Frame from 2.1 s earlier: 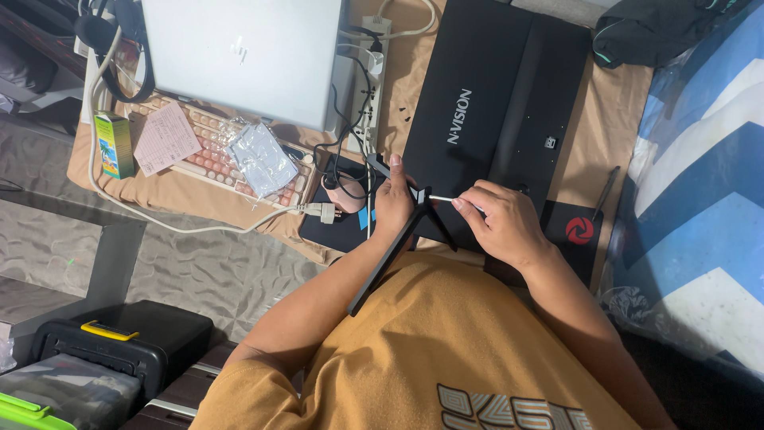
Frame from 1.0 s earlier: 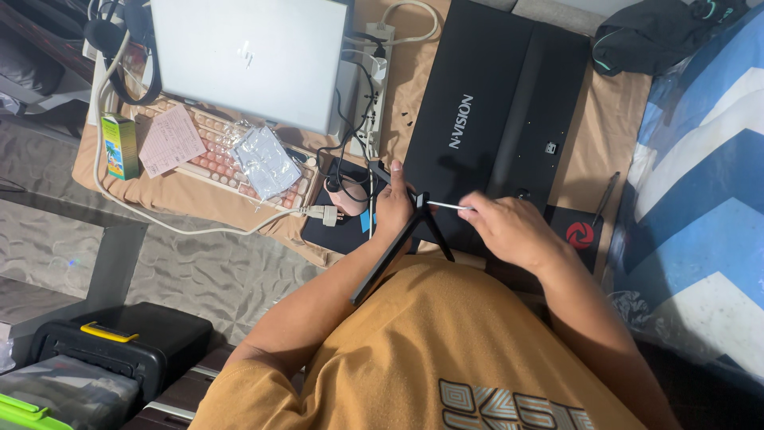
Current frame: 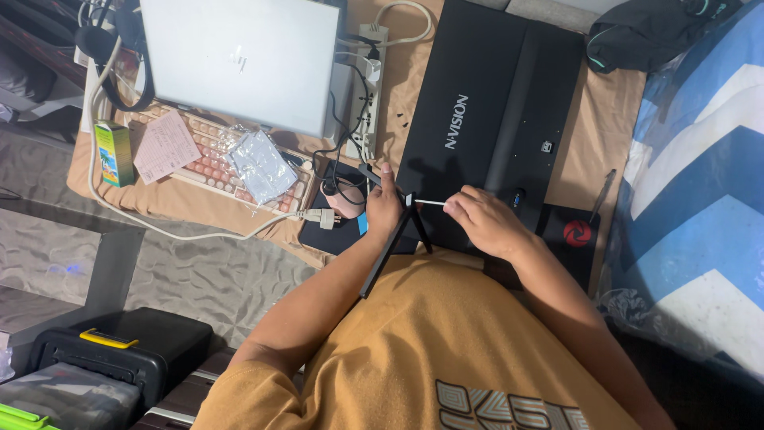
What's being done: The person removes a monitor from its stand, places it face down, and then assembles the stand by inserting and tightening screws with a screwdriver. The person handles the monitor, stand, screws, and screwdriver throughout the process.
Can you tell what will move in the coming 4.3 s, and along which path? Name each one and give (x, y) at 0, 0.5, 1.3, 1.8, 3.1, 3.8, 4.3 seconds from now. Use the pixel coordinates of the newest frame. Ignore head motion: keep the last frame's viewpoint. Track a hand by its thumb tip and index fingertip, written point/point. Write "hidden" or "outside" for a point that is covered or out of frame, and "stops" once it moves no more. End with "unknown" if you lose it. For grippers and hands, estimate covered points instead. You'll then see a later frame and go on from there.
black V-shaped monitor stand: (408, 207) (409, 205) (406, 210) (410, 211) (408, 236) stops
thin silver screwdriver: (439, 203) (436, 199) (435, 207) (440, 212) (435, 232) stops
left hand: (387, 166)/(404, 196) (382, 161)/(404, 190) (374, 170)/(397, 196) (381, 171)/(400, 196) (393, 240)/(395, 226) (401, 236)/(397, 222) (398, 235)/(395, 223)
right hand: (449, 206)/(451, 207) (442, 200)/(448, 196) (445, 208)/(437, 205) (450, 211)/(448, 224) (439, 231)/(446, 233) stops

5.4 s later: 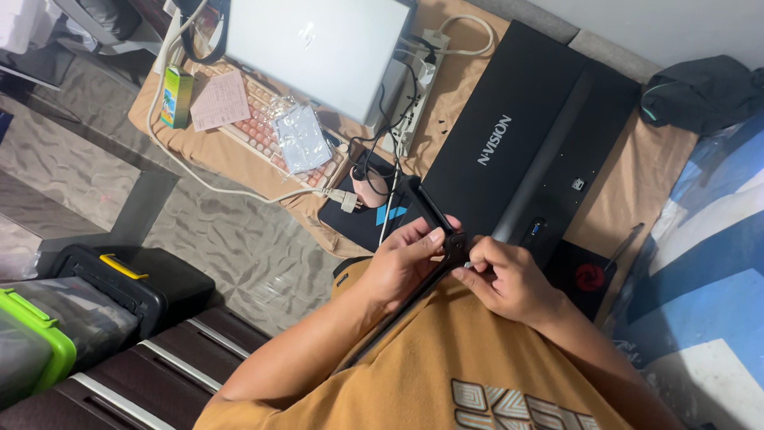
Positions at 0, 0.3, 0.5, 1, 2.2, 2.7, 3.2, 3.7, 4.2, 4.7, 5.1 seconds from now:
black V-shaped monitor stand: (452, 247) (458, 255) (452, 259) (440, 223) (439, 225) (449, 233) (448, 234) (447, 227) (450, 220) (455, 175) (454, 173)
thin silver screwdriver: (469, 264) (476, 263) (480, 249) (505, 246) (479, 235) (493, 242) (471, 242) (473, 233) (476, 222) (480, 180) (476, 176)
left hand: (436, 232)/(453, 226) (445, 242)/(461, 232) (434, 242)/(450, 235) (420, 205)/(437, 200) (428, 216)/(433, 204) (438, 221)/(442, 212) (439, 230)/(441, 213) (439, 217)/(438, 206) (442, 212)/(444, 205) (458, 156)/(464, 165) (455, 147)/(467, 164)
right hand: (455, 272)/(479, 269) (463, 265)/(483, 268) (481, 263)/(489, 258) (532, 247)/(524, 235) (492, 249)/(490, 226) (500, 241)/(478, 233) (476, 248)/(486, 269) (474, 237)/(487, 231) (480, 225)/(484, 236) (490, 189)/(497, 190) (480, 183)/(485, 187)

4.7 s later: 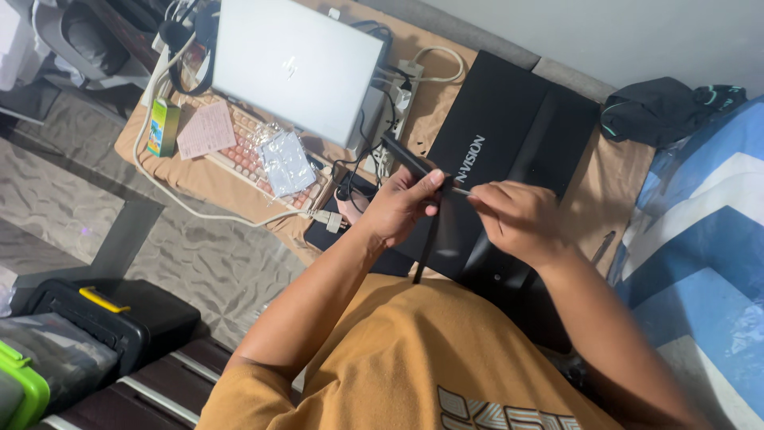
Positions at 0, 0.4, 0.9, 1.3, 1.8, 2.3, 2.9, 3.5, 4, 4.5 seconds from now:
black V-shaped monitor stand: (441, 188) (440, 187) (440, 206) (459, 205) (449, 217) (450, 198) (455, 204) (449, 204) (446, 205) (441, 198)
thin silver screwdriver: (464, 192) (460, 189) (459, 214) (477, 221) (476, 229) (488, 216) (486, 214) (479, 211) (487, 217) (475, 208)
left hand: (442, 170)/(449, 179) (439, 163)/(452, 178) (445, 185)/(451, 171) (448, 201)/(461, 199) (455, 242)/(473, 212) (456, 214)/(459, 188) (457, 223)/(458, 206) (454, 217)/(451, 212) (451, 217)/(447, 211) (442, 204)/(445, 194)
right hand: (474, 200)/(481, 200) (465, 195)/(469, 199) (458, 216)/(460, 213) (470, 220)/(469, 219) (480, 230)/(481, 232) (492, 217)/(499, 214) (492, 214)/(495, 210) (486, 221)/(485, 199) (488, 223)/(477, 211) (491, 226)/(483, 204)

